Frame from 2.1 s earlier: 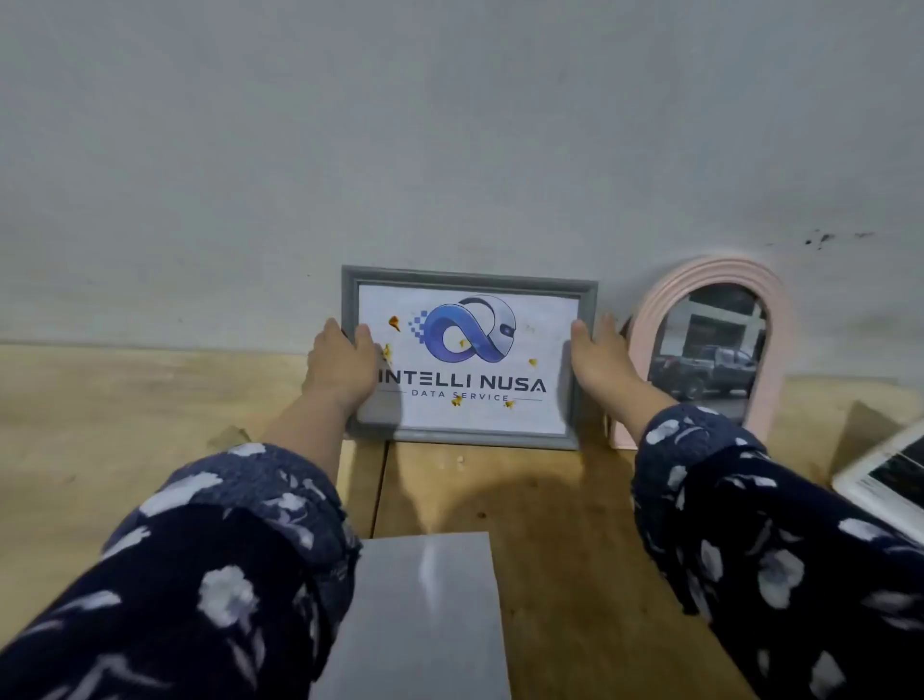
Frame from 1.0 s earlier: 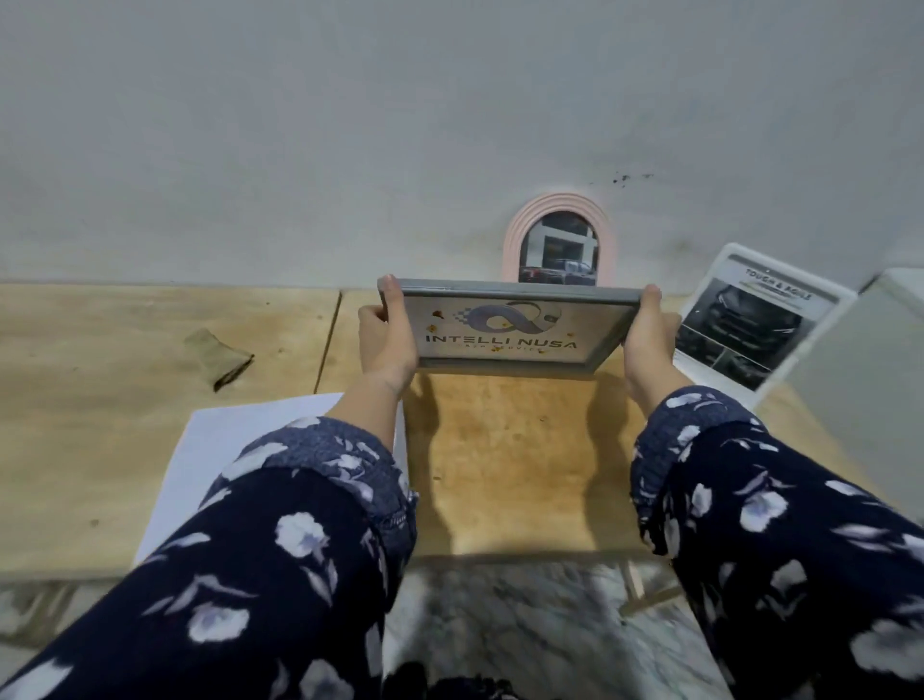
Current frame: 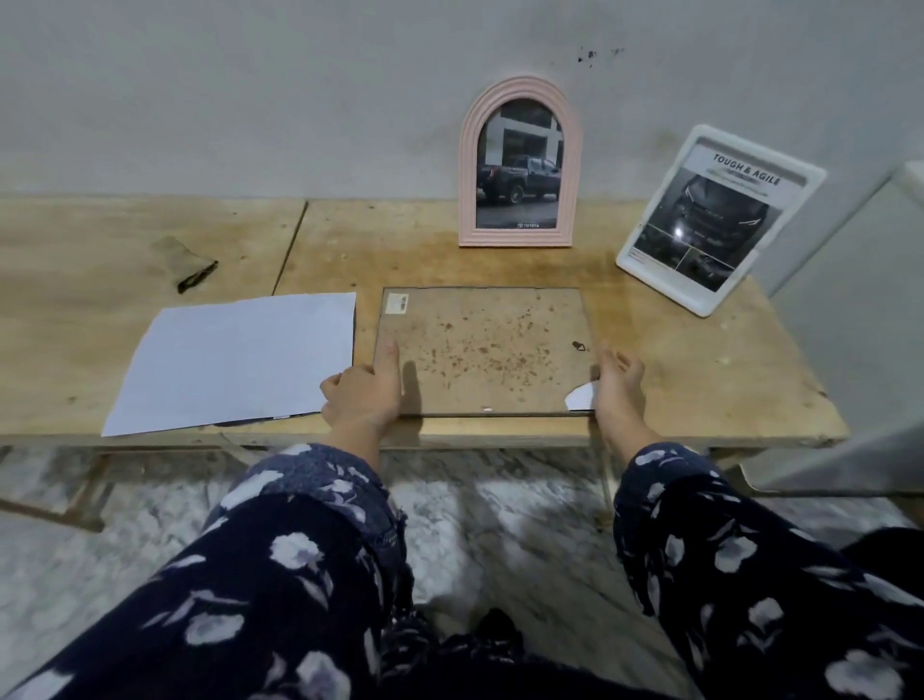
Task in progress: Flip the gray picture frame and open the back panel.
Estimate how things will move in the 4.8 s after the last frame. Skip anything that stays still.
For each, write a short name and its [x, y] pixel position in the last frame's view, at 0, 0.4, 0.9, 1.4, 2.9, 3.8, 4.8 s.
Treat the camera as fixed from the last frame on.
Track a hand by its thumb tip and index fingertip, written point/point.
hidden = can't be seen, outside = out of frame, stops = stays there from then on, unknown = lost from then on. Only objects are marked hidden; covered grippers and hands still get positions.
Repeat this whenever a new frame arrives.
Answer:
brown speckled back panel: [487, 351] [480, 355] [480, 355] [486, 348] [480, 349] [479, 344] [484, 332]
white paper with blue logo: [580, 397] [436, 349] stops
left hand: [386, 340]/[375, 378] [523, 369]/[510, 330] [581, 380]/[565, 347] [591, 366]/[563, 358] [524, 397]/[511, 345] [510, 404]/[490, 341] [391, 369]/[428, 314]
right hand: [602, 342]/[613, 352] [602, 397]/[604, 376] [616, 404]/[608, 382] [620, 401]/[608, 381] [568, 388]/[560, 340] [555, 382]/[530, 352] [559, 370]/[526, 318]

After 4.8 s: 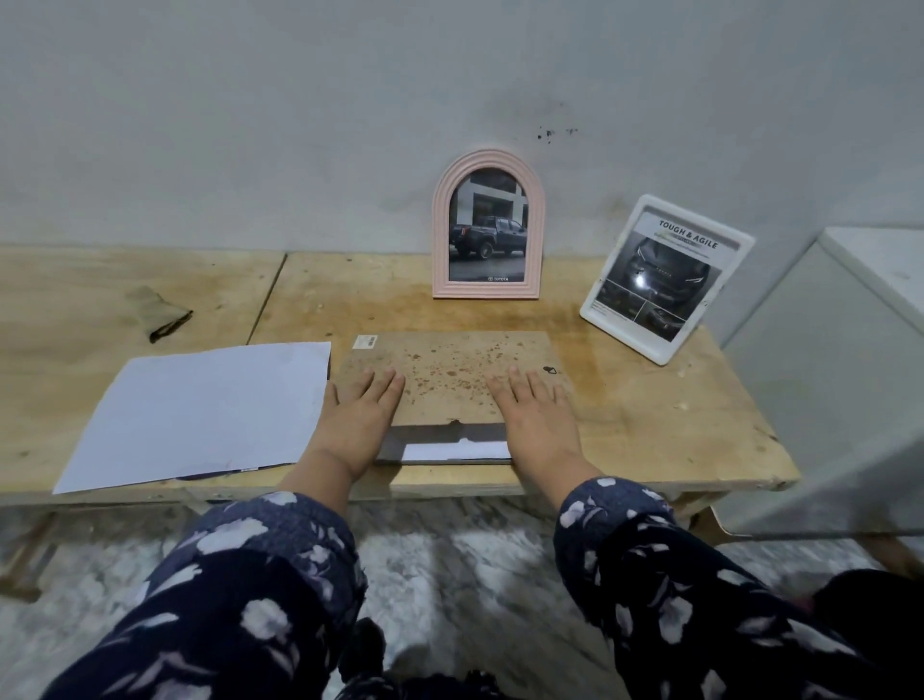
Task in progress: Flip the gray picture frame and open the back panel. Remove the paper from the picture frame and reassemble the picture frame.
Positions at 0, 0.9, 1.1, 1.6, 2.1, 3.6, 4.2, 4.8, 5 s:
brown speckled back panel: [453, 378] [569, 377] [621, 399] [658, 431] [663, 435] [670, 427] stops
white paper with blue logo: [449, 443] [449, 443] [449, 443] [449, 443] [449, 443] [487, 388] [279, 368] [25, 385] [5, 387]
left hand: [362, 416]/[399, 362] [497, 392]/[528, 354] [569, 419]/[596, 380] [628, 485]/[648, 425] [632, 466]/[611, 425] [384, 415]/[406, 367] [163, 401]/[200, 339] outside outside
right hand: [526, 415]/[493, 364] [653, 434]/[622, 374] [727, 454]/[689, 397] [772, 497]/[732, 435] [729, 472]/[703, 422] [556, 385]/[554, 372] [409, 364]/[395, 330] [159, 338]/[143, 312] [114, 327]/[105, 309]

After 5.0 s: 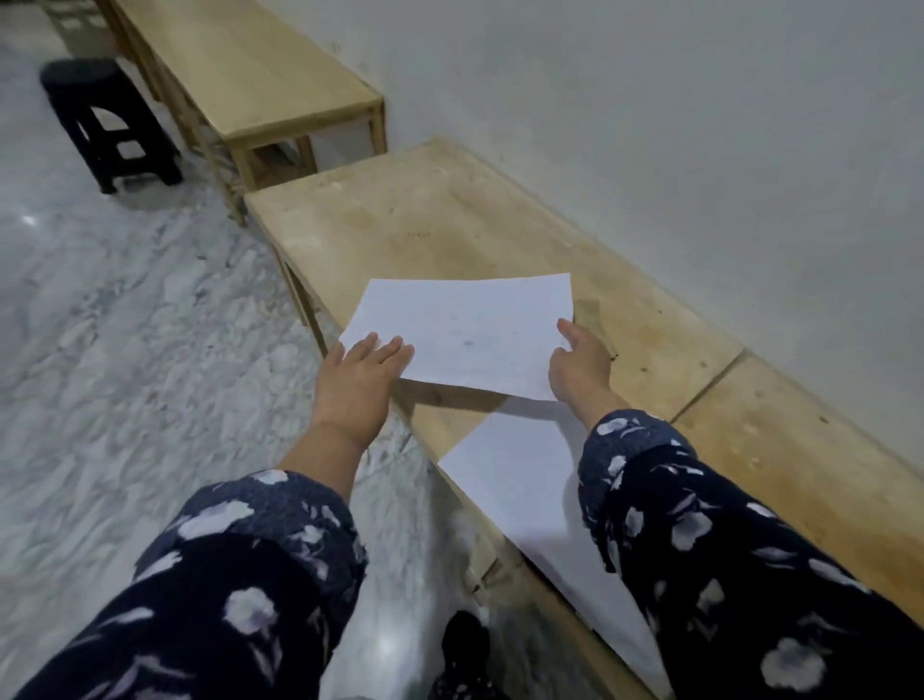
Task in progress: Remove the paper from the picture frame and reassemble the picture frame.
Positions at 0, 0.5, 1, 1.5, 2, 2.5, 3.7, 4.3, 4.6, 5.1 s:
white paper with blue logo: [462, 333] [448, 324] [472, 312] stops
paper with black logo print and white back: [549, 505] [549, 505] [549, 505] [588, 497] [598, 505] [754, 616] outside outside stops
left hand: [368, 370]/[408, 332] [428, 351]/[416, 341] [474, 396]/[476, 372] [508, 471]/[499, 439] [501, 458]/[514, 421] [619, 509]/[656, 480] outside/[754, 676] outside outside outside
right hand: [568, 352]/[569, 323] [523, 328]/[528, 315] [594, 428]/[585, 398] [678, 607]/[704, 573] [721, 588]/[753, 554] outside outside outside outside unknown

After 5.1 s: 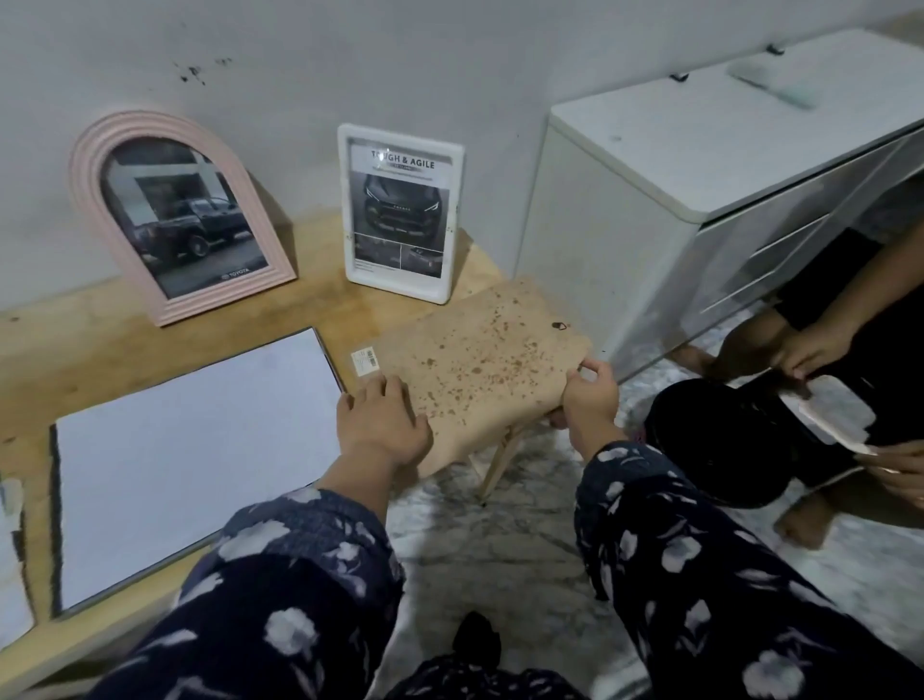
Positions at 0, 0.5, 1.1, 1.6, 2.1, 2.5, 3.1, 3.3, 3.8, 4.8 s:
brown speckled back panel: [474, 371] [465, 340] [252, 403] [231, 428] [230, 428] [226, 436] [214, 440] [207, 440] [202, 445] [192, 444]
left hand: [422, 409]/[399, 379] [345, 384]/[325, 363] [88, 478]/[70, 457] [78, 523]/[64, 501] [80, 514]/[62, 492] [86, 524]/[66, 507] [151, 528]/[73, 511] [158, 532]/[74, 510] [159, 529]/[77, 516] [255, 471]/[228, 393]
right hand: [571, 370]/[573, 364] [573, 352]/[579, 334] [340, 402]/[371, 368] [308, 426]/[334, 391] [318, 437]/[347, 396] [327, 442]/[350, 401] [306, 436]/[333, 414] [315, 446]/[325, 432] [299, 464]/[344, 417] [343, 435]/[338, 394]

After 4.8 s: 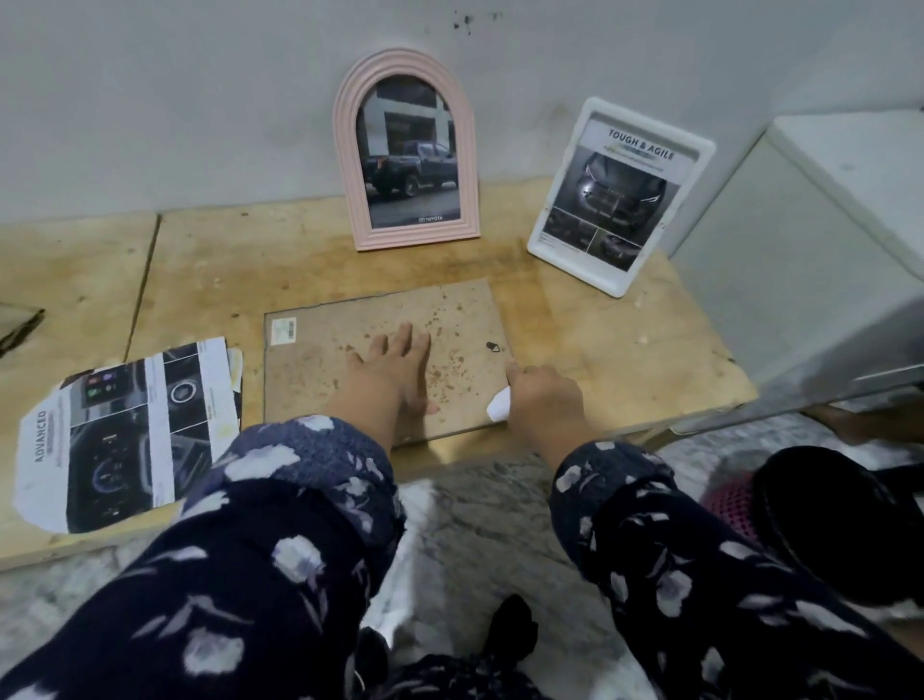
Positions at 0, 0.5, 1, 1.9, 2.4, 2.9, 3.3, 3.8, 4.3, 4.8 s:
left hand: [433, 405]/[421, 328] [434, 409]/[423, 332] [434, 409]/[424, 330] [418, 377]/[412, 309] [427, 381]/[411, 313] [392, 390]/[359, 319] [326, 444]/[287, 353] [318, 434]/[274, 379] [358, 443]/[301, 415] [305, 431]/[280, 434]
right hand: [517, 397]/[514, 357] [511, 356]/[482, 314] [491, 342]/[477, 293] [483, 349]/[456, 295] [475, 330]/[459, 303] [468, 341]/[435, 297] [390, 424]/[363, 332] [387, 408]/[382, 351] [425, 400]/[414, 391] [488, 373]/[506, 342]

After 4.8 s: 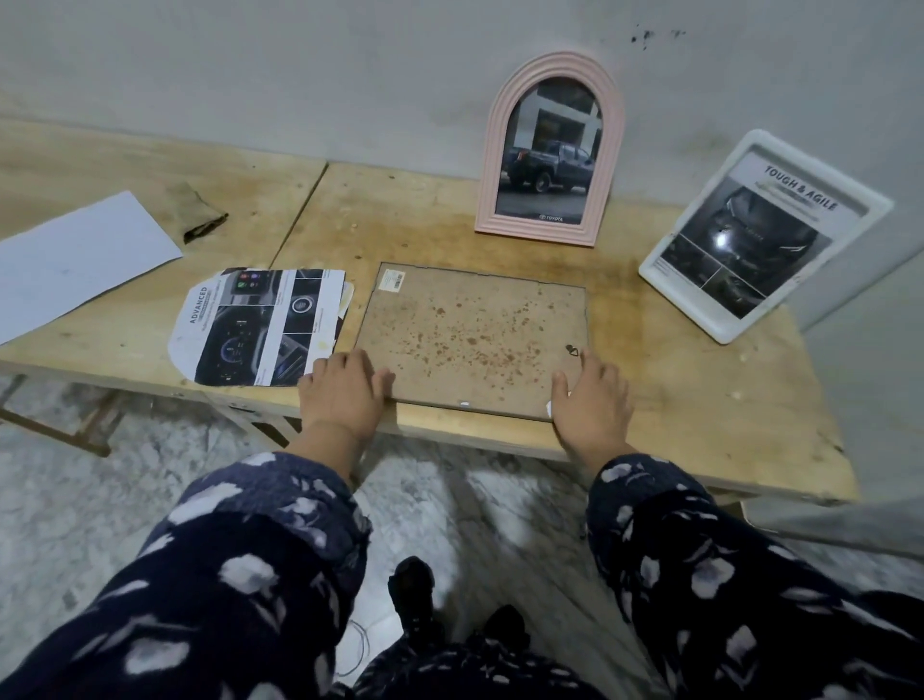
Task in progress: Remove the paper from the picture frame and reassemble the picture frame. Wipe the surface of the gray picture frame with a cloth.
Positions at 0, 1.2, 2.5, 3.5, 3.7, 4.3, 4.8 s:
gray picture frame: [475, 341] [483, 304] [503, 318] stops
small tan cloth: [195, 211] [195, 211] [195, 211] [175, 209] [207, 210] [351, 201] [430, 255]
left hand: [383, 364]/[362, 361] [391, 206]/[378, 233] [218, 259]/[200, 256] [169, 271]/[162, 251] [170, 270]/[161, 250] [328, 180]/[343, 200] [384, 297]/[366, 281]
right hand: [560, 370]/[587, 348] [626, 244]/[613, 265] [322, 227]/[314, 222] [179, 221]/[187, 220] [209, 208]/[219, 207] [352, 176]/[343, 193] [421, 231]/[429, 236]

